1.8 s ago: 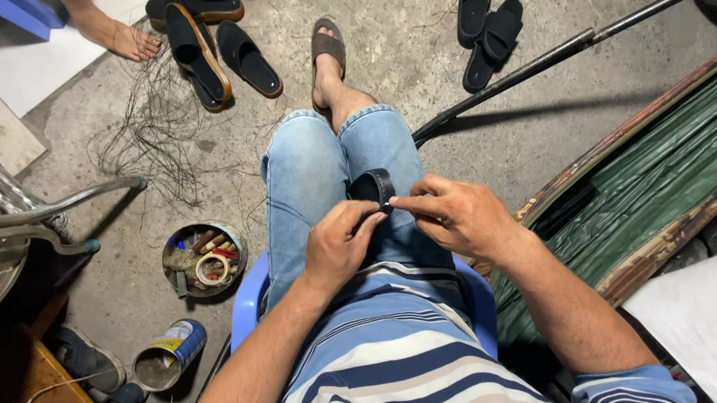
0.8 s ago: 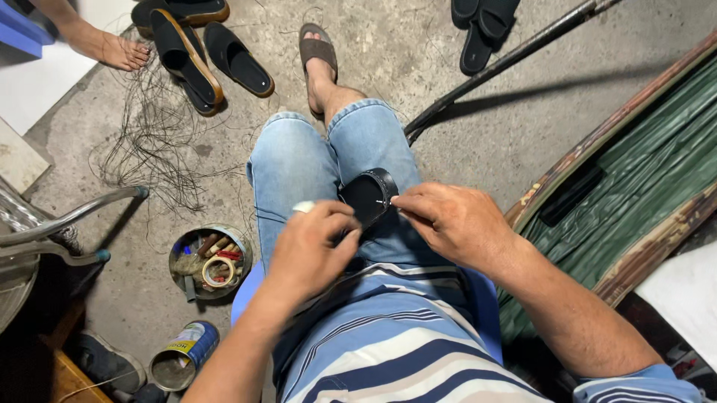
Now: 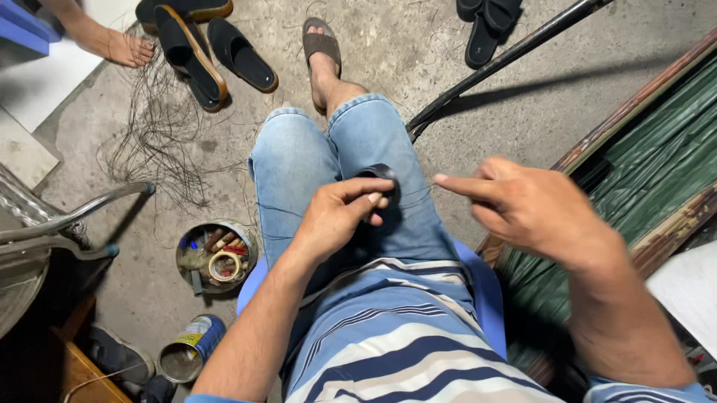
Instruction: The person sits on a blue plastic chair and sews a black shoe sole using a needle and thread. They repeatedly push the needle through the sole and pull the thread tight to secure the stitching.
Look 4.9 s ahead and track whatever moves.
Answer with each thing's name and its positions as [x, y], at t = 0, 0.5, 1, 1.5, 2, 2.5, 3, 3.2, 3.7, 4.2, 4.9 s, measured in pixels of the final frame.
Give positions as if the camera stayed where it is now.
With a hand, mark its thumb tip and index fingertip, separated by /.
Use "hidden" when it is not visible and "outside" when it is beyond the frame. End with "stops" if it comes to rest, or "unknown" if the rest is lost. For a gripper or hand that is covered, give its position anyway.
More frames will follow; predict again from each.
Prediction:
black slide sandal with thick black sole: [376, 188] [363, 193] [362, 200] [360, 202] [362, 189] [354, 206] [364, 188] [361, 184] [365, 178] [378, 179] [371, 194]
sewing awl with wooden handle: hidden hidden [651, 126] [422, 206] [409, 207] [393, 208] hidden hidden hidden hidden [429, 194]
black sewing thread: [412, 201] [280, 215] [405, 191] [343, 198] [277, 246] [340, 215] [284, 222] [284, 220] [284, 216] [284, 219] [393, 199]
left hand: [378, 197]/[392, 186] [355, 232]/[352, 201] [343, 227]/[352, 214] [364, 242]/[352, 197] [384, 230]/[386, 220] [333, 222]/[334, 212] [382, 211]/[381, 204] [382, 204]/[382, 199] [384, 202]/[385, 195] [383, 205]/[391, 195] [361, 202]/[378, 178]
right hand: [471, 211]/[434, 180] [395, 204]/[384, 201] [613, 92]/[617, 95] [401, 212]/[393, 205] [389, 211]/[381, 201] [398, 213]/[382, 207] [411, 212]/[398, 206] [412, 200]/[395, 193] [397, 195]/[394, 189] [400, 200]/[395, 195] [402, 201]/[398, 190]

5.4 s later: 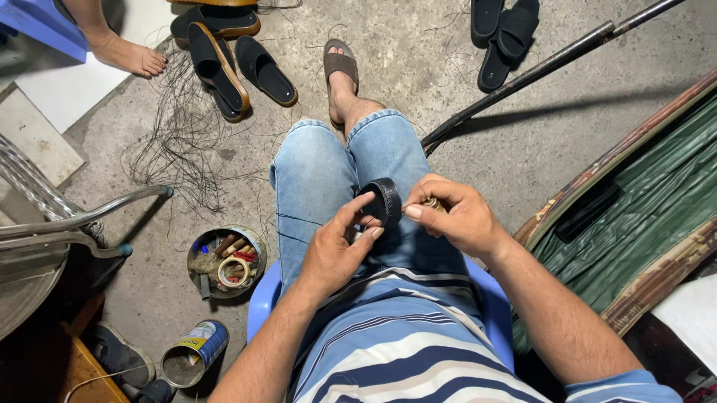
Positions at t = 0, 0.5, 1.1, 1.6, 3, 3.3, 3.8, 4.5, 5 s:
black slide sandal with thick black sole: [381, 201] [377, 199] [379, 203] [379, 204] [354, 190] [351, 197] [350, 189] [360, 180] [364, 181]
sewing awl with wooden handle: [430, 204] [428, 206] [425, 209] [449, 211] [416, 216] hidden hidden hidden hidden
black sewing thread: [303, 226] [289, 228] [366, 225] [368, 216] [377, 227] [319, 206] [278, 246] [292, 237] [288, 237]
left hand: [377, 232]/[371, 195] [367, 225]/[362, 194] [361, 241]/[372, 240] [385, 233]/[376, 206] [379, 233]/[368, 200] [155, 227]/[153, 220] [369, 220]/[360, 208] [381, 202]/[380, 199] [383, 206]/[385, 201]
right hand: [406, 211]/[408, 210] [378, 223]/[372, 218] [410, 216]/[398, 189] [425, 221]/[411, 213] [392, 227]/[398, 228] [446, 168]/[425, 150] [397, 211]/[378, 207] [409, 207]/[394, 197] [405, 202]/[395, 199]

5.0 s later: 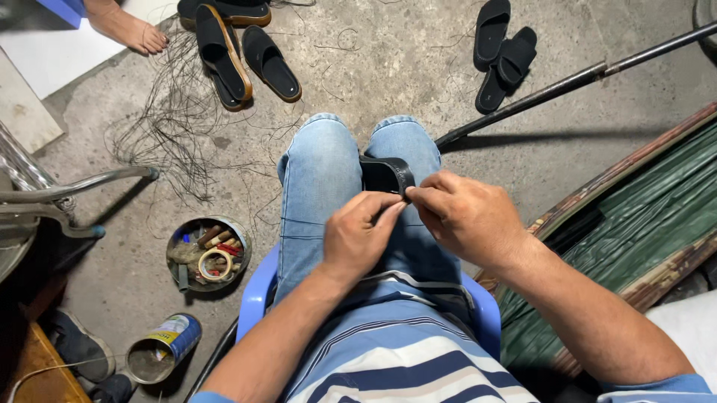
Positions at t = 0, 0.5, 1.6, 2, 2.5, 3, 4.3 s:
sewing awl with wooden handle: hidden hidden [431, 205] [384, 212] [415, 207] [444, 202] hidden
black sewing thread: [303, 227] [300, 224] [390, 211] [362, 219] [414, 198] [366, 200] [299, 202]
left hand: [401, 205]/[403, 200] [393, 196]/[401, 184] [372, 227]/[368, 188] [358, 223]/[355, 188] [351, 230]/[358, 215] [383, 245]/[375, 193] [386, 212]/[383, 207]
right hand: [423, 203]/[413, 199] [422, 208]/[412, 199] [407, 210]/[407, 213] [391, 216]/[376, 209] [651, 102]/[639, 83] [420, 204]/[406, 197] [421, 204]/[398, 199]

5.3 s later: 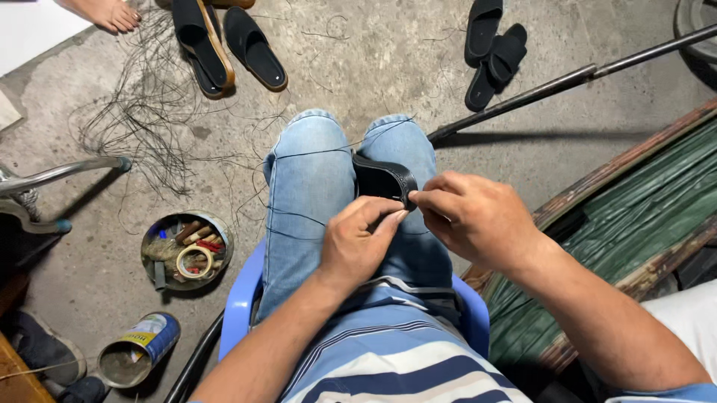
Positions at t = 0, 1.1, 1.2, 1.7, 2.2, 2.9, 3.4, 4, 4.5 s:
black slide sandal with thick black sole: [384, 182] [386, 183] [384, 182] [378, 188] [378, 188] [381, 187] [368, 170] [367, 160] [371, 164]
sewing awl with wooden handle: hidden [447, 203] [448, 194] [379, 217] [597, 119] [445, 193] [417, 167] [423, 213] [468, 216]
black sewing thread: [297, 215] [305, 176] [308, 164] [300, 170] [412, 204] [371, 194] [291, 185] [322, 185] [317, 212]
left hand: [402, 213]/[405, 206] [371, 202]/[391, 188] [372, 207]/[371, 183] [360, 230]/[356, 196] [349, 231]/[359, 218] [376, 207]/[382, 190] [406, 222]/[402, 192] [384, 239]/[374, 197] [82, 243]/[50, 238]
right hand: [425, 207]/[419, 206] [421, 209]/[417, 197] [418, 196]/[416, 190] [386, 218]/[369, 209] [566, 104]/[608, 54] [413, 197]/[406, 191] [395, 179]/[401, 160] [392, 226]/[392, 201] [451, 217]/[424, 188]

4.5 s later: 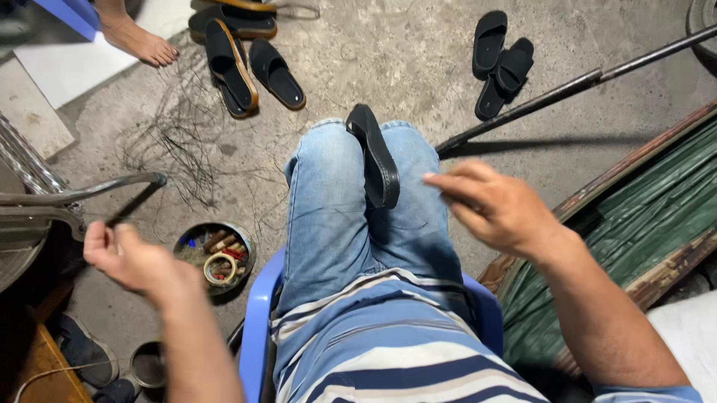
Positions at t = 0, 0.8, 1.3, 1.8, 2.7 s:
black slide sandal with thick black sole: [375, 158] [379, 151] [382, 144] stops
black sewing thread: [330, 210] [310, 209] [315, 202] [315, 199] [421, 196]
left hand: [129, 231]/[104, 226] [395, 194]/[391, 191] [401, 192]/[399, 187] [402, 191]/[401, 184] [395, 187]/[411, 170]
right hand: [450, 204]/[423, 178] [426, 201]/[407, 190] [429, 199]/[413, 186] [421, 193]/[411, 181] [474, 215]/[441, 188]

